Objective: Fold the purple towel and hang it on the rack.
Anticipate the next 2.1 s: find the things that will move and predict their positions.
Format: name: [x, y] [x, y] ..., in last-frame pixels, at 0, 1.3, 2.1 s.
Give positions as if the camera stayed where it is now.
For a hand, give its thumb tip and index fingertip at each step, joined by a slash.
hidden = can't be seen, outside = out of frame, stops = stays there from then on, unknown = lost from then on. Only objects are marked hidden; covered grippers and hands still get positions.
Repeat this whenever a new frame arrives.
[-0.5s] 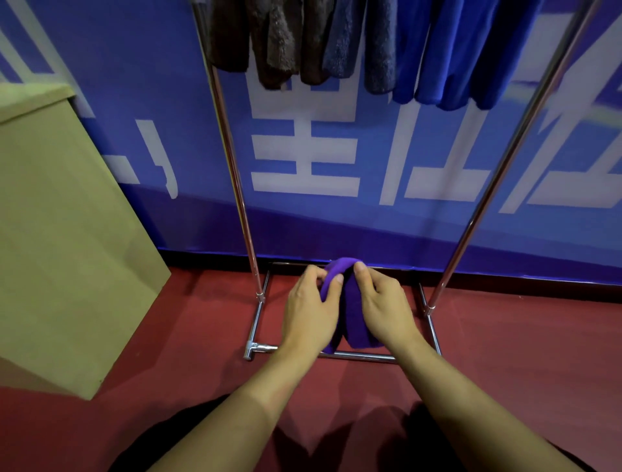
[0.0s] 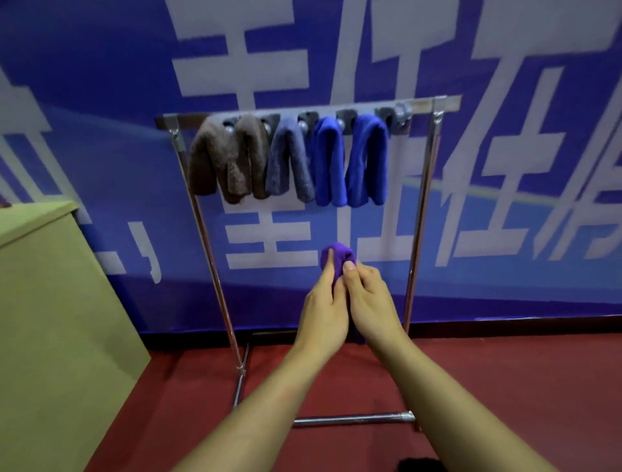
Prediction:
purple towel: [339, 268] [414, 133] [413, 144]
left hand: [344, 274]/[337, 244] [391, 134]/[408, 112] [401, 149]/[400, 140]
right hand: [349, 262]/[333, 273] [428, 123]/[415, 119] [429, 137]/[417, 143]

